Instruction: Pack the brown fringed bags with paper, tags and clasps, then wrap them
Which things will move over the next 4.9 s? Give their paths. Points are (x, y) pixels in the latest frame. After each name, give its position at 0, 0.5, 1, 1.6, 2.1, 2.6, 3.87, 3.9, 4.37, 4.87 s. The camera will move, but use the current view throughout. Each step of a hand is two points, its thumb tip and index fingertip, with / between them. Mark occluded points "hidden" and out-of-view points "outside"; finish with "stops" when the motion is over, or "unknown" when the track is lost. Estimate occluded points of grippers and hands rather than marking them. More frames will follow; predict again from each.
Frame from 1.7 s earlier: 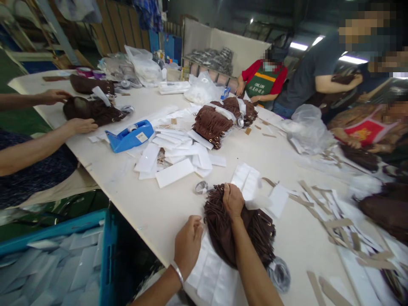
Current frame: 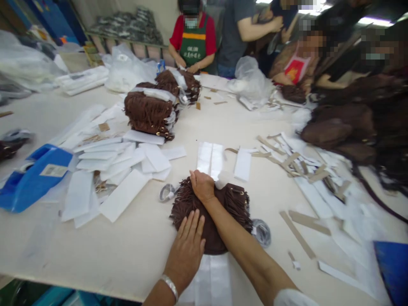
brown fringed bag: (212, 212) (215, 213) (221, 221) (222, 217) (222, 218) (219, 215) (224, 213) (224, 213) (223, 213) (219, 216)
left hand: (200, 236)/(204, 217) (204, 240)/(208, 222) (211, 248)/(228, 244) (240, 250)/(234, 238) (228, 226)/(225, 229) (230, 240)/(239, 231) (239, 244)/(243, 243) (238, 244)/(242, 243) (210, 234)/(228, 221) (192, 237)/(211, 227)
right hand: (192, 171)/(195, 176) (207, 237)/(206, 215) (257, 252)/(257, 233) (250, 248)/(248, 239) (256, 247)/(255, 242) (245, 244)/(240, 237) (241, 183)/(241, 182) (242, 184)/(243, 183) (242, 247)/(238, 227) (257, 249)/(239, 231)

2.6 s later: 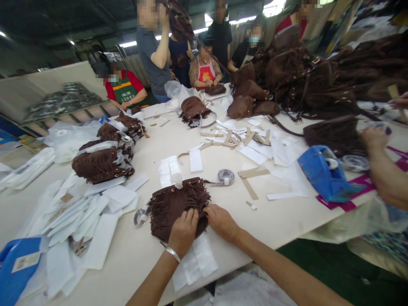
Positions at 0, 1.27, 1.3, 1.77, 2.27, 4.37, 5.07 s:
brown fringed bag: (180, 208) (183, 204) (183, 204) (179, 205) (181, 209) (173, 208) (173, 213)
left hand: (194, 220)/(199, 210) (198, 219)/(202, 217) (198, 219)/(202, 216) (175, 225)/(181, 208) (168, 238)/(176, 220) (175, 221)/(180, 208) (165, 222)/(163, 206)
right hand: (208, 216)/(204, 214) (190, 176)/(193, 175) (191, 176)/(194, 175) (205, 220)/(194, 207) (217, 214)/(199, 210) (183, 214)/(176, 206) (185, 203)/(181, 202)

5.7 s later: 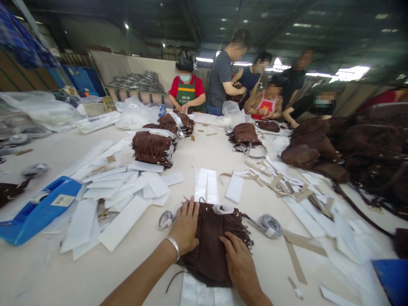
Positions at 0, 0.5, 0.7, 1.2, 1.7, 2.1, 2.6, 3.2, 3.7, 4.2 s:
left hand: (197, 239)/(199, 206) (203, 243)/(214, 220) (196, 237)/(201, 210) (208, 248)/(214, 227) unknown
right hand: (232, 249)/(221, 238) (224, 234)/(220, 223) (245, 232)/(245, 222) (211, 254)/(211, 234) (227, 248)/(227, 228) (216, 221)/(211, 213) (222, 230)/(211, 219) (211, 207)/(211, 206) (212, 204)/(212, 206) (212, 210)/(209, 211)

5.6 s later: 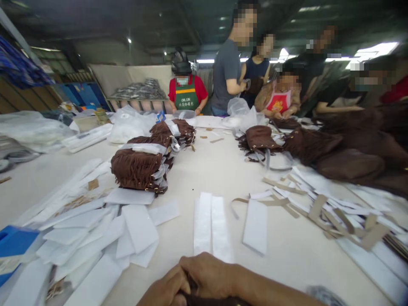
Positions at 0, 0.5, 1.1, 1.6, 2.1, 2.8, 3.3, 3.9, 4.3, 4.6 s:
brown fringed bag: (214, 300) outside outside outside outside outside outside outside outside outside
right hand: (187, 299)/(185, 280) (189, 296)/(191, 287) (188, 296)/(186, 293) (206, 296)/(202, 296) (203, 302)/(205, 300) (223, 278)/(224, 286) (233, 301)/(232, 303) outside outside unknown

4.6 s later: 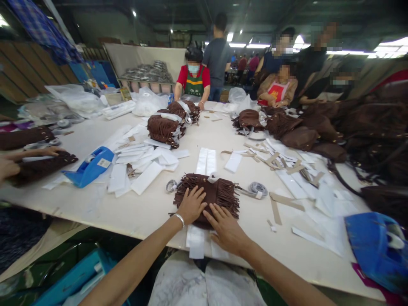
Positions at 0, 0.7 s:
left hand: (205, 203)/(207, 194) (206, 223)/(214, 217)
right hand: (212, 234)/(205, 212) (218, 197)/(215, 198)

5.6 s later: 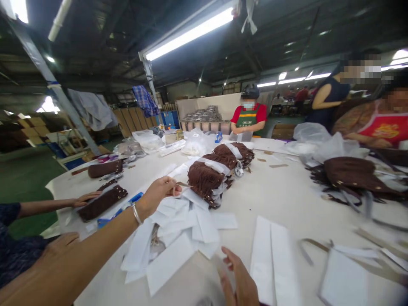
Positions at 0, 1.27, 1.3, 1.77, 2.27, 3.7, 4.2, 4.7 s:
small clasp in translucent wrap: (180, 184) (215, 283) (216, 283) (219, 290) (219, 274) (234, 271) (228, 285) hidden
left hand: (177, 181)/(175, 186) (210, 269)/(205, 257) (214, 279)/(209, 265) (214, 278)/(214, 289) (221, 273)/(219, 292) outside (227, 278)/(238, 300) (233, 305)/outside

